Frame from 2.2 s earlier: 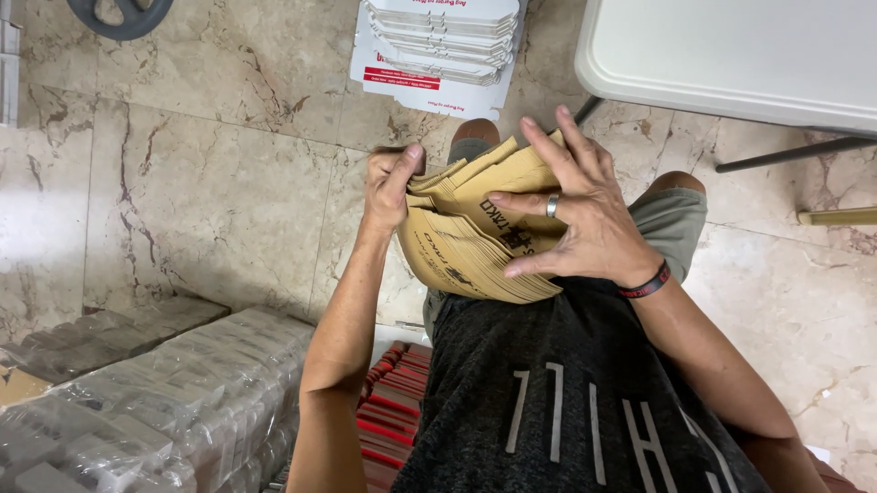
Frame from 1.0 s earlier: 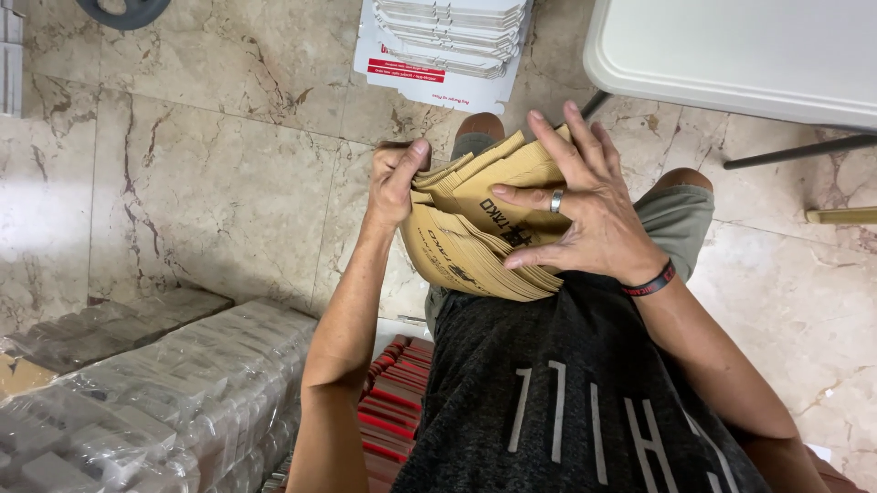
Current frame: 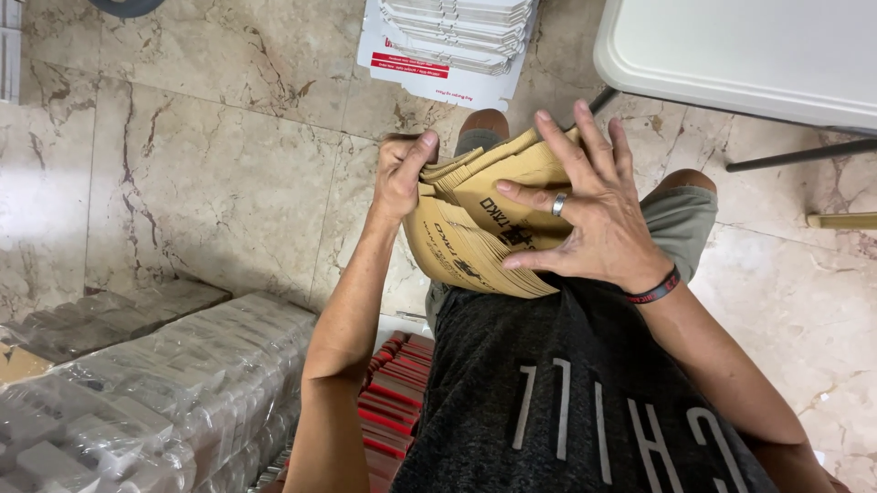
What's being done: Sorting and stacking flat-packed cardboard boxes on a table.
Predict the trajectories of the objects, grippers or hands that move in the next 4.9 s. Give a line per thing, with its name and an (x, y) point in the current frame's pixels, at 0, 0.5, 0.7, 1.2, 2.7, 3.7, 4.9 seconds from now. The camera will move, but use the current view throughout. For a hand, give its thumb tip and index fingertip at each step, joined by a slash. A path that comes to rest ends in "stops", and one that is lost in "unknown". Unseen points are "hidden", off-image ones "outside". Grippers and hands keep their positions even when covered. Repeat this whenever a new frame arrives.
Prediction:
bundle of flat brown cardboard boxes: (488, 219) (490, 218) (490, 220) (490, 216) (489, 216) (489, 215) (507, 217)
right hand: (502, 269)/(498, 187) (509, 265)/(499, 187) (511, 261)/(501, 185) (526, 228)/(487, 198) (488, 272)/(482, 199) (505, 208)/(477, 199) (502, 257)/(490, 202)

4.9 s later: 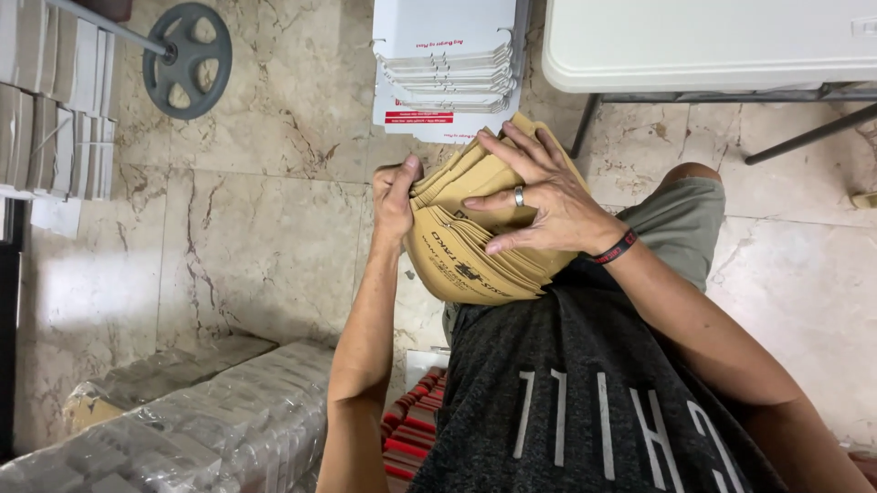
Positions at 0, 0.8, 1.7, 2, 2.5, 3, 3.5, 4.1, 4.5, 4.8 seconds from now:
bundle of flat brown cardboard boxes: (491, 222) (492, 222) (487, 226) (482, 228) (489, 236) (510, 205) (532, 209) outside outside outside
left hand: (418, 159)/(407, 199) (425, 154)/(417, 192) (425, 157)/(418, 194) (426, 147)/(427, 185) (476, 120)/(467, 155) (465, 193)/(480, 185) (491, 193)/(485, 187) outside outside outside
right hand: (485, 255)/(468, 207) (481, 269)/(468, 210) (497, 227)/(471, 216) (499, 236)/(489, 218) (507, 201)/(512, 195) (551, 174)/(547, 178) (593, 181)/(580, 184) outside outside outside

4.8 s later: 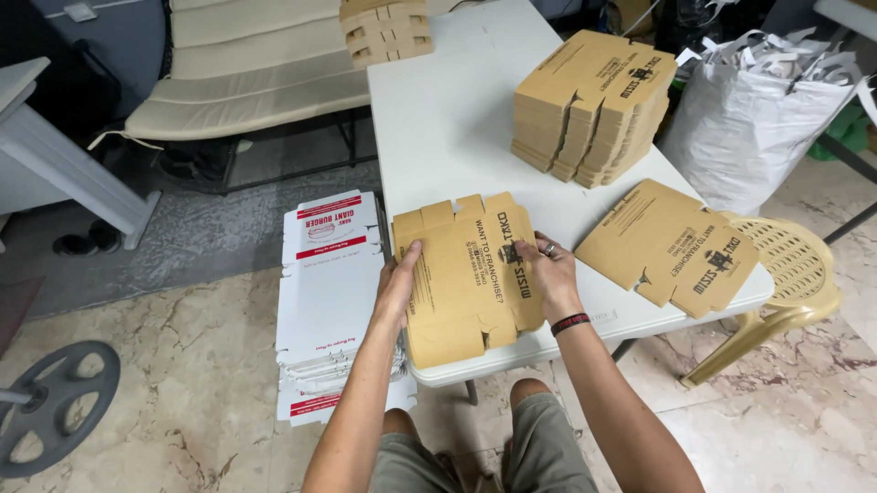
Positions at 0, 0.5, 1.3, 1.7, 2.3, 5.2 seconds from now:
second bundle of flat brown cardboard boxes: (667, 248) (667, 248) (674, 275) (656, 265) (666, 266) hidden
left hand: (418, 240)/(400, 259) (428, 246)/(404, 253) (643, 242)/(632, 237) (633, 191)/(624, 183) (650, 104)/(628, 89) (674, 56)/(661, 43)
right hand: (510, 242)/(509, 243) (551, 264)/(544, 266) (748, 276)/(764, 293) (702, 275)/(716, 286) (720, 270)/(718, 284) unknown

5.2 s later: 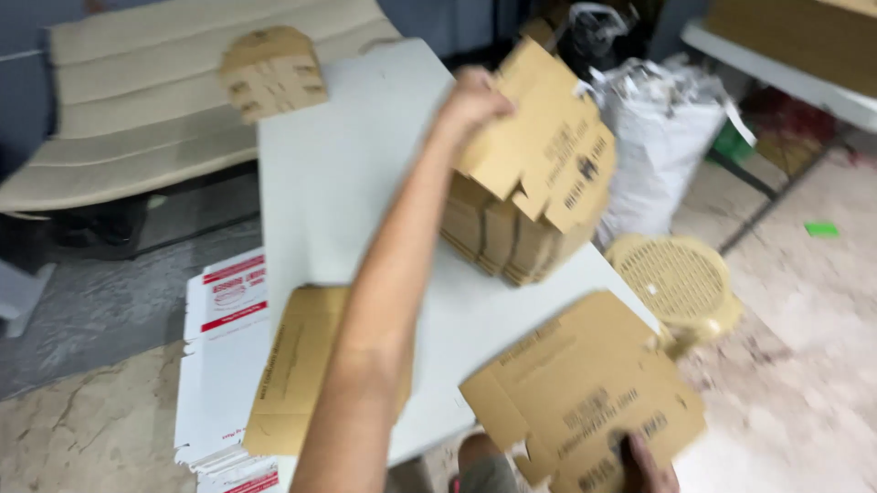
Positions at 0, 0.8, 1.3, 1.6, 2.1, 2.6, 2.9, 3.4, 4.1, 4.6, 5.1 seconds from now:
second bundle of flat brown cardboard boxes: hidden (658, 403) (521, 316) (531, 310) (515, 312) (512, 314) (528, 324) (592, 390) (544, 402) (542, 400) (538, 331)
left hand: (507, 113)/(498, 98) (529, 361)/(493, 281) (454, 310)/(419, 240) (462, 313)/(447, 268) (452, 328)/(433, 266) (454, 325)/(436, 281) (460, 325)/(445, 279) (476, 168)/(450, 161) (462, 150)/(461, 133) (481, 408)/(459, 378) (451, 330)/(438, 261)

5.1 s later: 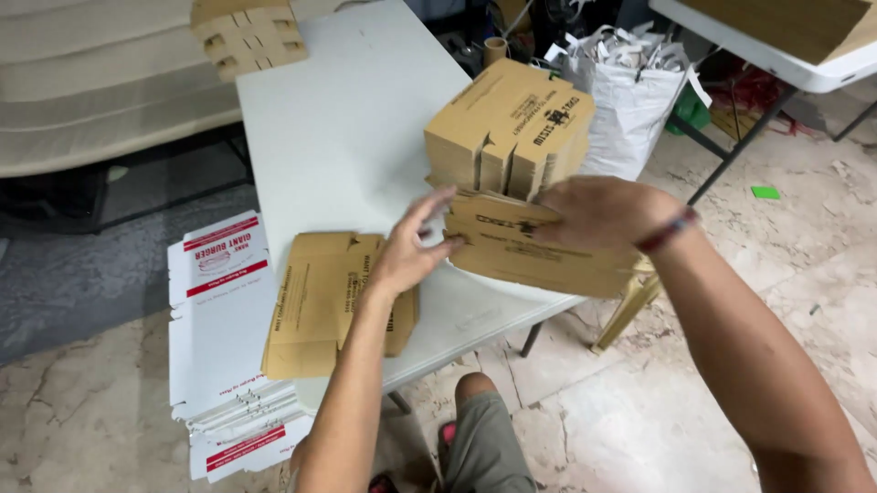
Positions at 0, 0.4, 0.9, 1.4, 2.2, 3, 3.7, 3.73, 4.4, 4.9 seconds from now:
second bundle of flat brown cardboard boxes: (537, 244) (522, 232) (519, 278) outside outside outside outside outside outside outside
left hand: (460, 246)/(447, 184) (465, 244)/(435, 183) (368, 280)/(362, 231) outside outside outside outside outside outside outside
right hand: (535, 233)/(558, 231) (496, 213)/(542, 202) (572, 268)/(572, 275) (323, 459)/(315, 440) outside outside outside outside outside outside

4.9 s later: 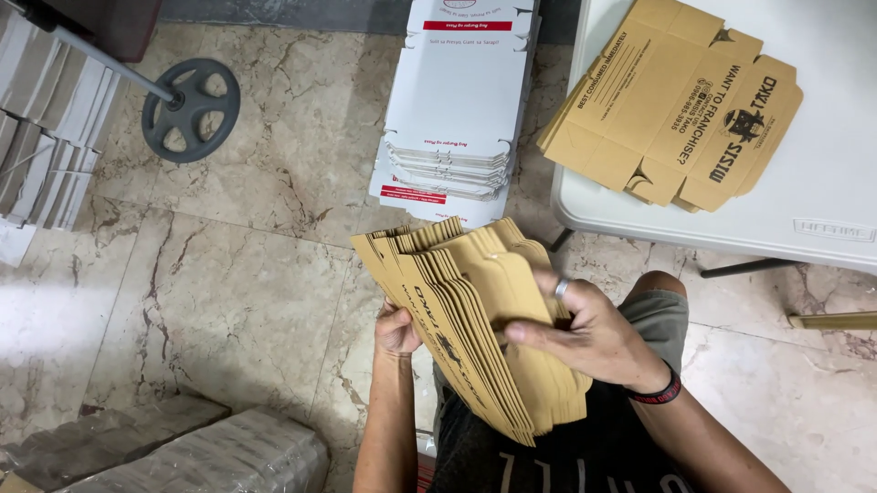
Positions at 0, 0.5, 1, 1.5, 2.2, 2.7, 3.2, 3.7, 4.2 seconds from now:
bundle of flat brown cardboard boxes: (674, 107) (674, 107) (674, 107) (674, 107) (674, 107) (674, 107) (674, 107) (677, 112) (664, 87)
second bundle of flat brown cardboard boxes: (477, 322) (478, 315) (483, 319) (459, 296) (618, 160) hidden hidden hidden hidden
thin batch of flat brown cardboard boxes: hidden hidden hidden hidden (457, 308) (564, 256) outside outside outside
left hand: (416, 315)/(409, 278) (414, 314)/(403, 275) (420, 316)/(413, 278) (431, 308)/(420, 270) (424, 308)/(429, 283) (499, 236)/(496, 193) outside (556, 142)/(551, 136) (604, 63)/(582, 47)
right hand: (522, 336)/(525, 295) (535, 335)/(522, 291) (535, 341)/(527, 291) (514, 324)/(495, 263) (693, 174)/(688, 167) (876, 177)/(790, 154) outside (777, 15)/outside (768, 28)/(770, 17)

